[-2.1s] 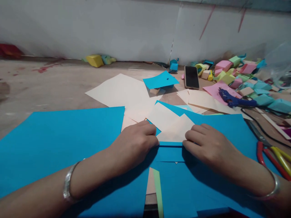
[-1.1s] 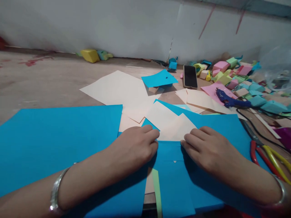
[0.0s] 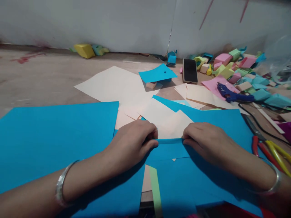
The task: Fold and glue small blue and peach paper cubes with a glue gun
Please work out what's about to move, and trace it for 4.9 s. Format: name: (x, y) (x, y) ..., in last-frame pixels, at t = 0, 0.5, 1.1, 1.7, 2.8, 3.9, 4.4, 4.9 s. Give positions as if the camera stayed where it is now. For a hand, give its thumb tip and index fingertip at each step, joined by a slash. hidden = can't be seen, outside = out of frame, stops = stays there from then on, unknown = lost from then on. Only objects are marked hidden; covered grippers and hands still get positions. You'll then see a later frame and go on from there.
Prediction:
folded blue paper strip: (169, 147) (170, 149) (170, 151) (172, 150) (172, 154) (170, 145) (168, 148) (167, 139)
left hand: (157, 141)/(154, 140) (155, 141)/(157, 144) (159, 154)/(155, 157) (161, 152)/(154, 155) (158, 165)/(154, 165) (157, 146)/(168, 134) (161, 140)/(162, 146) (160, 134)/(154, 148)
right hand: (186, 139)/(187, 141) (192, 137)/(191, 146) (189, 146)/(190, 154) (193, 148)/(193, 154) (193, 151)/(193, 160) (187, 139)/(183, 141) (181, 139)/(177, 138) (189, 128)/(178, 117)

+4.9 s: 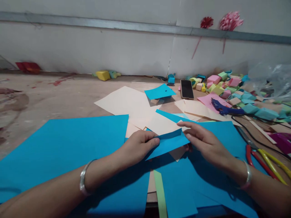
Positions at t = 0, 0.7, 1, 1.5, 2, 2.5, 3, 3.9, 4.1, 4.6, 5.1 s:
folded blue paper strip: (168, 144) (163, 147) (167, 148) (168, 146) (170, 143) (171, 138) (168, 138) (170, 138) (171, 135) (170, 133) (170, 132)
left hand: (163, 140)/(159, 151) (163, 138)/(159, 150) (168, 146)/(167, 160) (166, 150)/(165, 161) (165, 151)/(166, 160) (164, 143)/(161, 155) (154, 135)/(155, 139) (154, 140)/(159, 141) (158, 140)/(155, 139) (159, 136)/(157, 133) (156, 132)/(155, 136)
right hand: (186, 135)/(177, 126) (185, 143)/(182, 145) (182, 140)/(182, 141) (183, 138)/(183, 133) (184, 132)/(185, 136) (190, 129)/(190, 132) (190, 137)/(190, 145) (194, 134)/(191, 139) (193, 132)/(192, 133) (191, 130)/(190, 131) (191, 130)/(188, 127)

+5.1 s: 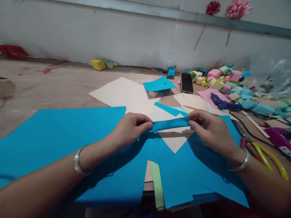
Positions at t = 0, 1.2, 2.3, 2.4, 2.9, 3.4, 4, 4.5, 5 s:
folded blue paper strip: (168, 124) (167, 132) (164, 137) (164, 137) (164, 136) (166, 136) (162, 138) stops
left hand: (153, 124)/(153, 128) (158, 130)/(158, 131) (150, 138)/(159, 142) (153, 138)/(156, 143) (155, 146)/(158, 145) (156, 147)/(166, 142) (144, 161)/(138, 169) (161, 152)/(163, 145) (158, 155)/(155, 154)
right hand: (189, 122)/(187, 120) (187, 124)/(187, 127) (182, 131)/(185, 136) (182, 131)/(185, 135) (176, 144)/(169, 138) (190, 144)/(189, 139) (192, 143)/(191, 143) (193, 142)/(190, 141) (186, 149)/(185, 153)

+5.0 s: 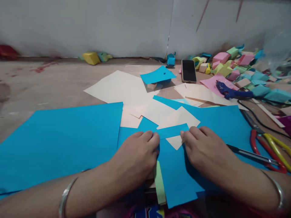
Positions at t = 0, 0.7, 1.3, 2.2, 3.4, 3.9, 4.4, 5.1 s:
folded blue paper strip: (164, 133) (163, 135) (155, 131) (148, 160) (153, 160) (154, 157) (158, 153) (164, 145)
left hand: (158, 152)/(155, 151) (153, 144)/(149, 148) (166, 141)/(167, 125) (165, 138)/(175, 163) (172, 160)/(168, 156) (169, 152)/(169, 154) (168, 154)/(170, 157) (166, 155)/(167, 153)
right hand: (189, 144)/(187, 148) (184, 133)/(178, 127) (173, 149)/(168, 143) (179, 138)/(173, 128) (180, 147)/(179, 149) (170, 141)/(177, 142) (170, 141)/(175, 131) (176, 135)/(176, 134)

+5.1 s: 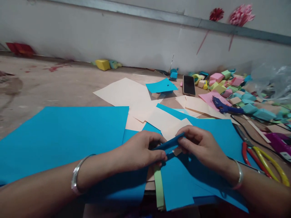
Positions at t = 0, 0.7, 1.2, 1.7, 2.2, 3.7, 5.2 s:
folded blue paper strip: (167, 148) (170, 140) (174, 122) (172, 127) (168, 138) (166, 138) (164, 137)
left hand: (169, 156)/(170, 156) (167, 143)/(165, 140) (173, 158)/(164, 155) unknown
right hand: (178, 139)/(178, 138) (188, 137)/(186, 140) (189, 127)/(188, 128) (184, 129)/(185, 131) (183, 140)/(180, 134) (176, 141)/(183, 145) (187, 140)/(185, 143)

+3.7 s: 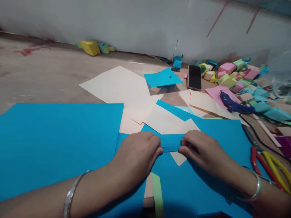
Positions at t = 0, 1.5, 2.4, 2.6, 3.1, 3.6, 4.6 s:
left hand: (161, 148)/(154, 152) (151, 150)/(145, 151) (142, 148)/(134, 148) (151, 149)/(149, 156) (156, 160)/(168, 157) (151, 157)/(168, 157) (152, 158)/(170, 154)
right hand: (180, 147)/(187, 152) (192, 146)/(189, 149) (192, 145)/(185, 148) (186, 157)/(178, 153) (190, 151)/(178, 145) (187, 146)/(194, 149) (188, 162)/(185, 161)

